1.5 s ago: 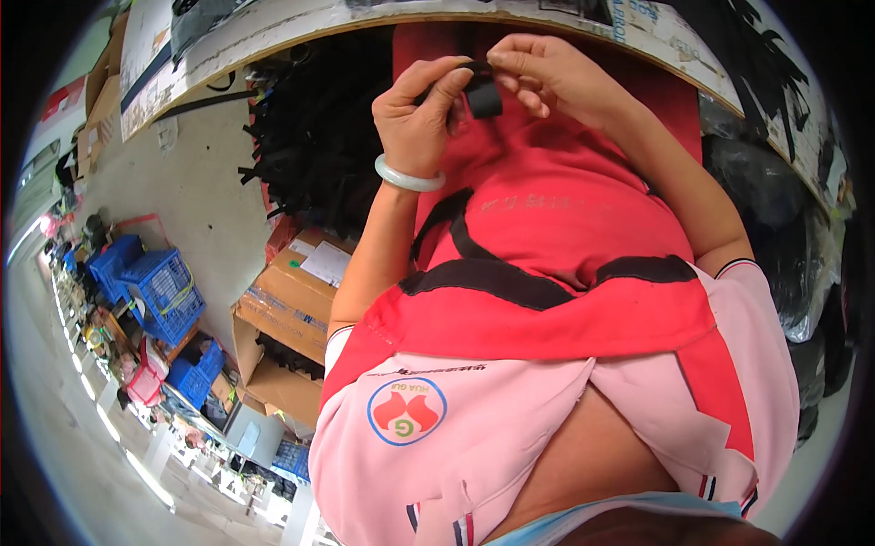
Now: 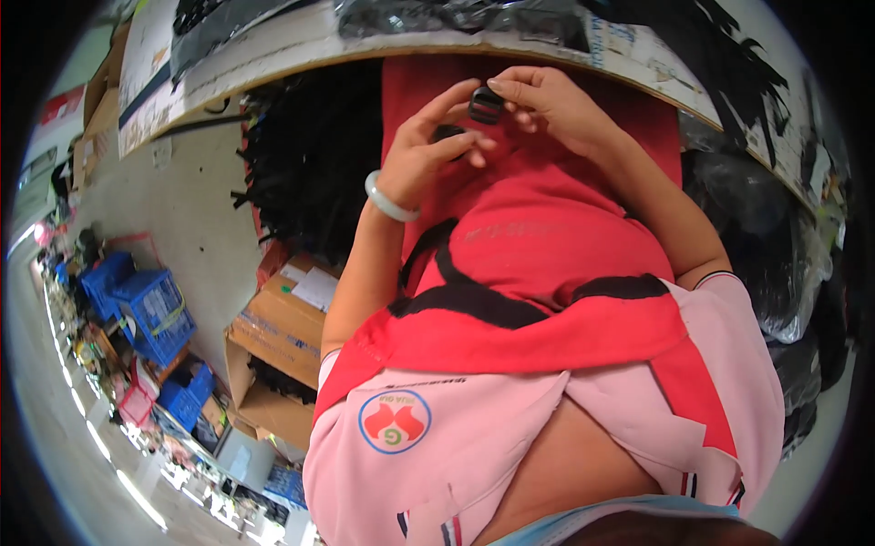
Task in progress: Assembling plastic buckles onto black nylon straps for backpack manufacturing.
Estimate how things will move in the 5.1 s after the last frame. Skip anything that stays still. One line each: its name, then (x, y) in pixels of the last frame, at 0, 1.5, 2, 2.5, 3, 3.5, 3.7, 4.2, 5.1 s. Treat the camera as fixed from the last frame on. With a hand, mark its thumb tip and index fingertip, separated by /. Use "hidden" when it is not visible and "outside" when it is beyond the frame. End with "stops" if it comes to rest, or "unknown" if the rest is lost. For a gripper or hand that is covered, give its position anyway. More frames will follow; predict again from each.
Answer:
black plastic buckle: (485, 104) (497, 80) (491, 76) (489, 69) (499, 84) (494, 80) (499, 81) (462, 120) hidden
black nylon strap: hidden outside (546, 123) (548, 118) (540, 117) (517, 100) (516, 113) (477, 106) hidden
black plastic buckle: (447, 134) (484, 125) hidden hidden hidden hidden hidden hidden (497, 81)
left hand: (481, 145)/(475, 79) (489, 81)/(503, 90) (488, 94)/(494, 90) (487, 86)/(485, 74) (497, 100)/(497, 84) (491, 84)/(497, 79) (493, 86)/(494, 79) (438, 132)/(450, 131) (506, 92)/(504, 65)
right hand: (494, 91)/(494, 103) (564, 12)/(557, 0) (534, 93)/(525, 113) (530, 80)/(526, 103) (518, 71)/(509, 81) (534, 105)/(540, 103) (523, 111)/(538, 127) (484, 74)/(482, 85) (665, 37)/(671, 41)

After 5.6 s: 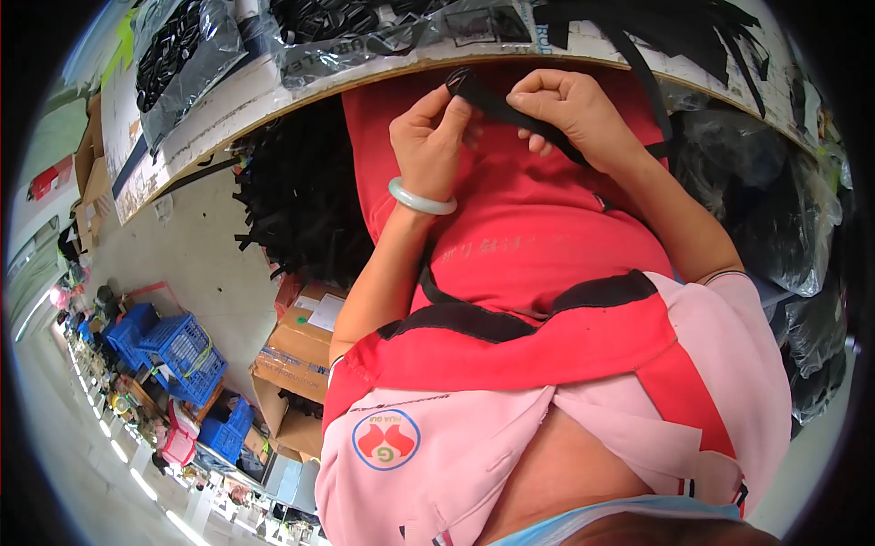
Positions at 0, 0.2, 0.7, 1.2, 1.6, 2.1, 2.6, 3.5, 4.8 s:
black plastic buckle: (458, 81) (451, 80) (471, 90) (460, 100) (454, 112) (448, 105) (352, 202) hidden hidden
black nylon strap: (526, 121) (523, 113) (524, 117) (514, 121) (506, 138) (486, 139) (400, 192) hidden hidden
heap of black buckled straps: (298, 194) (298, 194) (298, 194) (298, 194) (298, 194) (298, 194) (298, 194) (319, 215) (308, 218)
left hand: (468, 97)/(475, 89) (458, 100)/(455, 84) (471, 107)/(470, 88) (464, 124)/(464, 98) (440, 111)/(459, 105) (442, 119)/(439, 107) (348, 214)/(343, 203) (357, 200)/(346, 180) (362, 205)/(340, 194)
right hand: (516, 97)/(512, 105) (510, 88)/(503, 97) (491, 77)/(485, 85) (470, 90)/(458, 90) (472, 116)/(466, 108) (458, 106)/(458, 93) (367, 81)/(375, 88) (317, 112)/(297, 116) (314, 103)/(296, 104)

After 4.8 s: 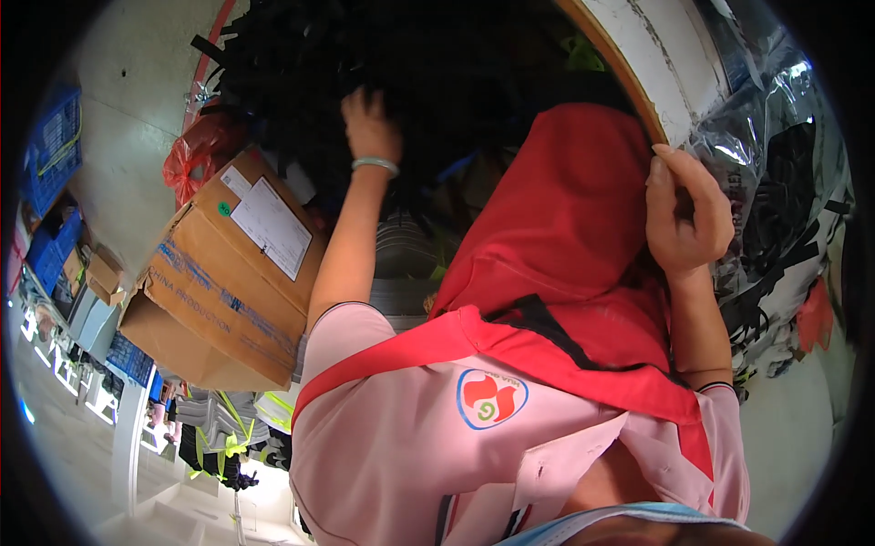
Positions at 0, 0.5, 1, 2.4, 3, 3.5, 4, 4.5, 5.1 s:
heap of black buckled straps: (321, 82) (326, 68) (329, 56) (422, 105) stops
handful of black plastic buckles: hidden hidden hidden (756, 143) (771, 144) (711, 332) (643, 308) (656, 293) (648, 292)
black nylon strap: hidden hidden hidden hidden hidden (736, 354) (694, 302) (669, 327) (664, 321)
left hand: (393, 120)/(383, 87) (406, 82)/(412, 57) (415, 75)/(425, 51) (751, 157)/(768, 141) (812, 135)/(810, 155) (741, 338)/(750, 306) (680, 291)/(659, 294) (672, 301)/(665, 292) (663, 288)/(675, 287)
right hand: (658, 154)/(666, 143) (660, 163)/(666, 147) (654, 152)/(663, 144) (684, 316)/(687, 306) (736, 281)/(746, 281) (739, 352)/(744, 337) (667, 315)/(678, 321) (694, 328)/(684, 316) (702, 312)/(692, 287)

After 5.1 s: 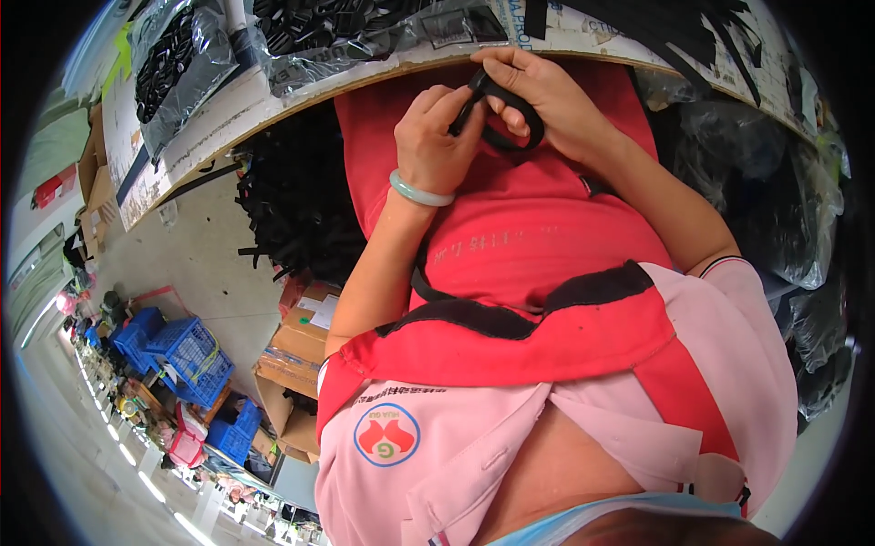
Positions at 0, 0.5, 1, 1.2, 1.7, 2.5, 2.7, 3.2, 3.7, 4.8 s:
handful of black plastic buckles: (457, 126) (441, 147) (480, 96) (476, 100) (355, 183) (421, 162) (409, 155) (441, 159) (447, 123) (442, 135)
black plastic buckle: (480, 82) (466, 114) (521, 73) (516, 73) (405, 170) hidden hidden hidden hidden hidden
black nylon strap: (525, 116) (490, 130) (535, 104) (527, 102) (437, 156) hidden hidden hidden hidden hidden
black plastic buckle: hidden hidden hidden hidden hidden (404, 127) (418, 116) (468, 111) (462, 65) (451, 82)
black nylon strap: hidden hidden hidden hidden hidden hidden hidden hidden (523, 101) (467, 89)
left hand: (474, 106)/(469, 92) (445, 101)/(459, 102) (508, 79)/(501, 73) (507, 88)/(505, 77) (385, 172)/(391, 163) (372, 117)/(424, 102) (364, 113)/(417, 111) (451, 116)/(462, 131) (465, 90)/(466, 80) (440, 90)/(450, 88)
right hand: (493, 65)/(480, 69) (489, 109)/(482, 105) (548, 95)/(543, 87) (534, 89)/(528, 79) (461, 64)/(459, 74) (411, 136)/(413, 139) (435, 117)/(429, 120) outside (505, 66)/(503, 81) (473, 99)/(471, 86)

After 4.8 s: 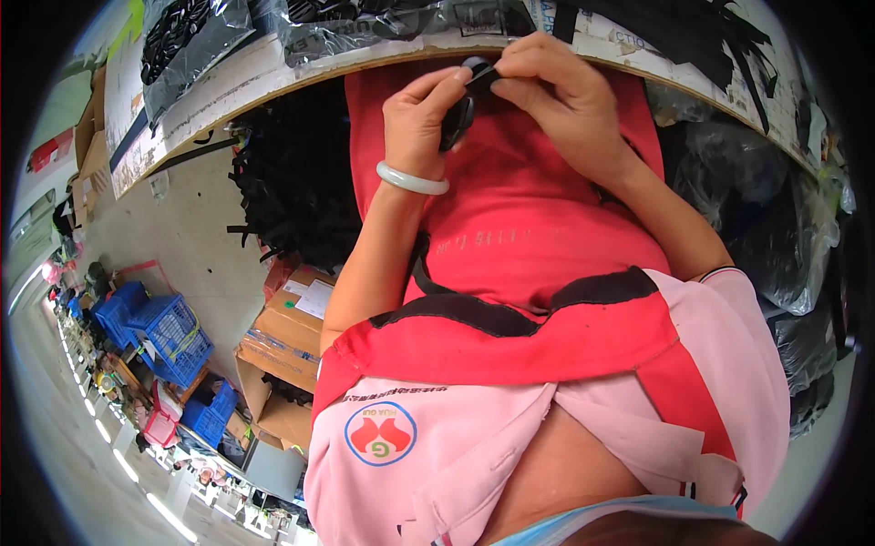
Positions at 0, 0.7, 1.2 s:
handful of black plastic buckles: (457, 123) (422, 162) (363, 186)
black plastic buckle: (474, 70) (449, 114) hidden
black nylon strap: (489, 79) (457, 102) hidden
left hand: (460, 77)/(469, 77) (425, 122)/(429, 109) (354, 154)/(350, 142)
right hand: (498, 88)/(497, 75) (465, 74)/(476, 94) (390, 170)/(402, 176)

